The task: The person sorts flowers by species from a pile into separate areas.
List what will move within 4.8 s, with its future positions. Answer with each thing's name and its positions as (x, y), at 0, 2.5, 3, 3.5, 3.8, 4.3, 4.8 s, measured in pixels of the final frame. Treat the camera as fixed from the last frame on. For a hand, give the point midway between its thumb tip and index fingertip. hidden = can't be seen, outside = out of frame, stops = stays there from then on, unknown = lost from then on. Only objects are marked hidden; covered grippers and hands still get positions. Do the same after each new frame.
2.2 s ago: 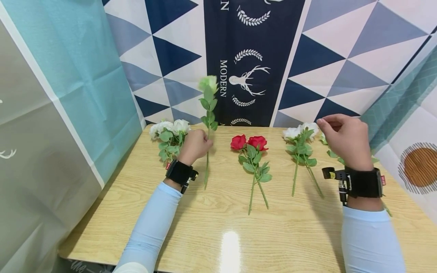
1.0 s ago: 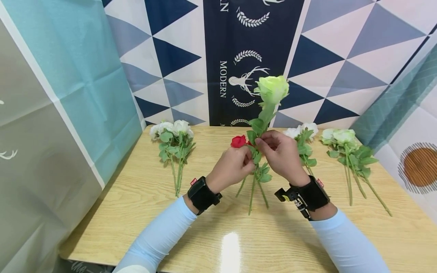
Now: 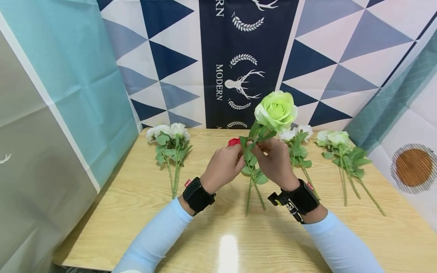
pale green rose: (264, 133) hidden hidden (356, 171) stops
left hand: (248, 158) (236, 140) stops

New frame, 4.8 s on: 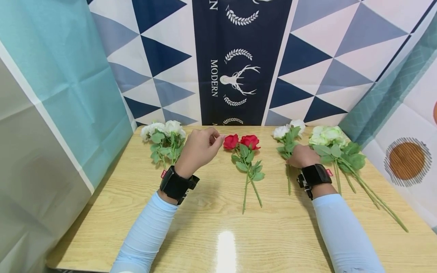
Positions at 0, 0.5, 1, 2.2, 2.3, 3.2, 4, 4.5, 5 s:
pair of red roses: (246, 163) (246, 163) (246, 163) (223, 166) stops
single white rose: (173, 146) (173, 146) (173, 146) (173, 146) (173, 146) (170, 144) (172, 116) (202, 111) (241, 128)
left hand: (230, 139) (229, 139) (226, 137) (192, 134) (184, 139) (177, 148) (182, 121) (212, 118) (247, 141)
right hand: (298, 164) (296, 163) (293, 158) (241, 182) (240, 182) (253, 165) (255, 147) (250, 139) (251, 136)

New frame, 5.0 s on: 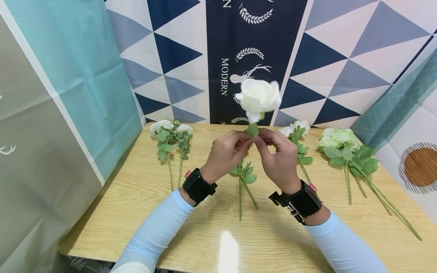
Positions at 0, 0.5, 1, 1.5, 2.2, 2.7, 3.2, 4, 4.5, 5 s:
single white rose: (253, 127) (259, 135) (258, 130) (240, 123) (253, 122) (274, 116) (286, 127) (284, 150) stops
left hand: (257, 141) (259, 144) (260, 143) (253, 135) (248, 132) (216, 122) (192, 136) (191, 152) stops
right hand: (262, 136) (266, 137) (264, 136) (253, 145) (262, 141) (286, 131) (299, 139) (299, 160) stops

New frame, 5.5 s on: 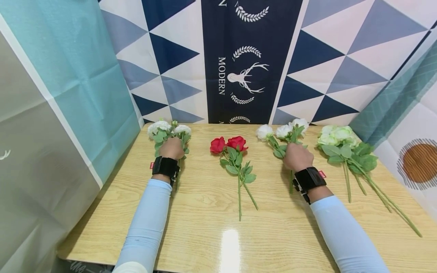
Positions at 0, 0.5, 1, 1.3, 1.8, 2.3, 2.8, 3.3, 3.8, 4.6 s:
white flower spray with bud: (182, 146) (182, 146) (182, 147) (181, 145) (182, 141) (184, 132) (184, 107) (207, 96) (260, 115) (266, 116)
left hand: (187, 152) (187, 152) (187, 152) (187, 152) (187, 145) (185, 135) (190, 119) (216, 117) (258, 144) (266, 151)
right hand: (296, 159) (296, 159) (297, 157) (298, 156) (297, 152) (295, 152) (289, 143) (263, 136) (266, 135) (270, 136)

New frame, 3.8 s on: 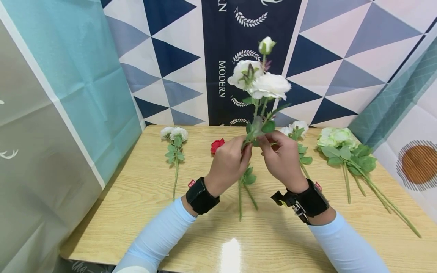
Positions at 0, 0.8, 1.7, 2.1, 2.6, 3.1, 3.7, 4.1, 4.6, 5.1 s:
white flower spray with bud: (258, 115) (265, 116) (274, 113) (291, 107) (290, 130) (288, 142) (285, 141) (287, 137) stops
left hand: (257, 144) (264, 151) (266, 151) (239, 131) (206, 122) (190, 133) (189, 145) (186, 151) (188, 156) (182, 150)
right hand: (264, 136) (268, 136) (276, 132) (299, 125) (302, 137) (299, 147) (302, 145) (304, 142) (304, 136) (300, 134)

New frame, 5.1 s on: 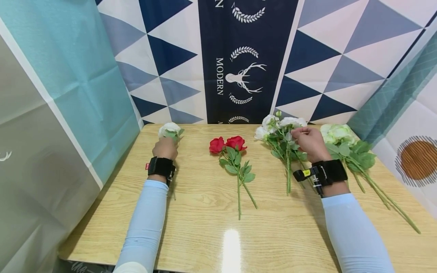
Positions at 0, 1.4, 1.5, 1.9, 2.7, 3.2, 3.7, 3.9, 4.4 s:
white flower spray with bud: (172, 146) (208, 108) (215, 111) (248, 126) (247, 139) (245, 143) (246, 130) (240, 119) (231, 115)
left hand: (181, 149) (215, 125) (223, 128) (251, 150) (244, 159) (241, 162) (245, 152) (243, 143) (241, 132)
right hand: (299, 131) (272, 131) (265, 134) (257, 137) (251, 153) (246, 157) (255, 141) (249, 151) (242, 160)

